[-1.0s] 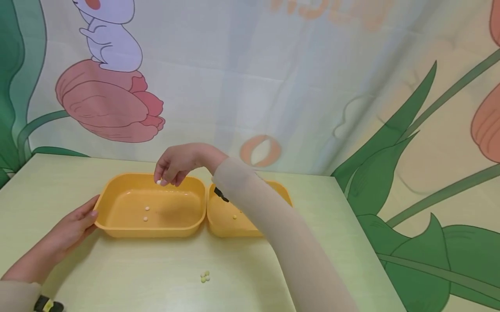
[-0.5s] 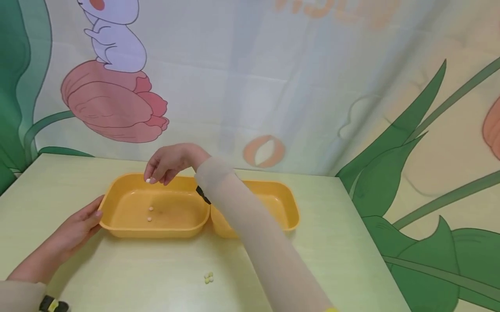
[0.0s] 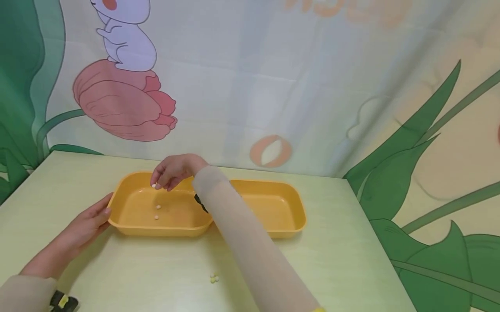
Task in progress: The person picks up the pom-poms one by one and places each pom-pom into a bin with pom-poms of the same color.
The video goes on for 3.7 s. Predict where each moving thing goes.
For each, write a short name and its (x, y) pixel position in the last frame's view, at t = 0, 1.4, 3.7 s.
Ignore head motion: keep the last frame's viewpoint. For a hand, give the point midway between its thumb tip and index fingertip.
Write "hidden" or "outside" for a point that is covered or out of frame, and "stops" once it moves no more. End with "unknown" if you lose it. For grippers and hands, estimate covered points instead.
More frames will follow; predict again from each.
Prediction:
white pom-pom: (154, 185) (170, 205) (172, 206)
right hand: (163, 185) (177, 202) (226, 252)

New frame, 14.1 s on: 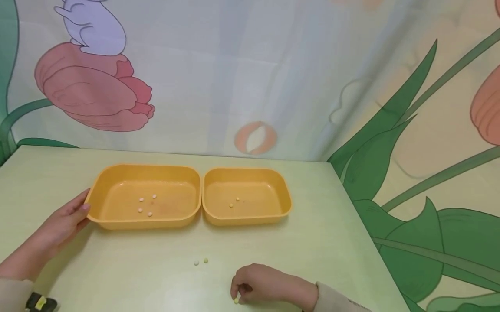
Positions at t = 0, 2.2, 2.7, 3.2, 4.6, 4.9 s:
yellow pom-pom: (236, 301) (237, 181) (231, 190) (229, 194) stops
right hand: (239, 288) (240, 181) (235, 188) (233, 192) (233, 184) (233, 188)

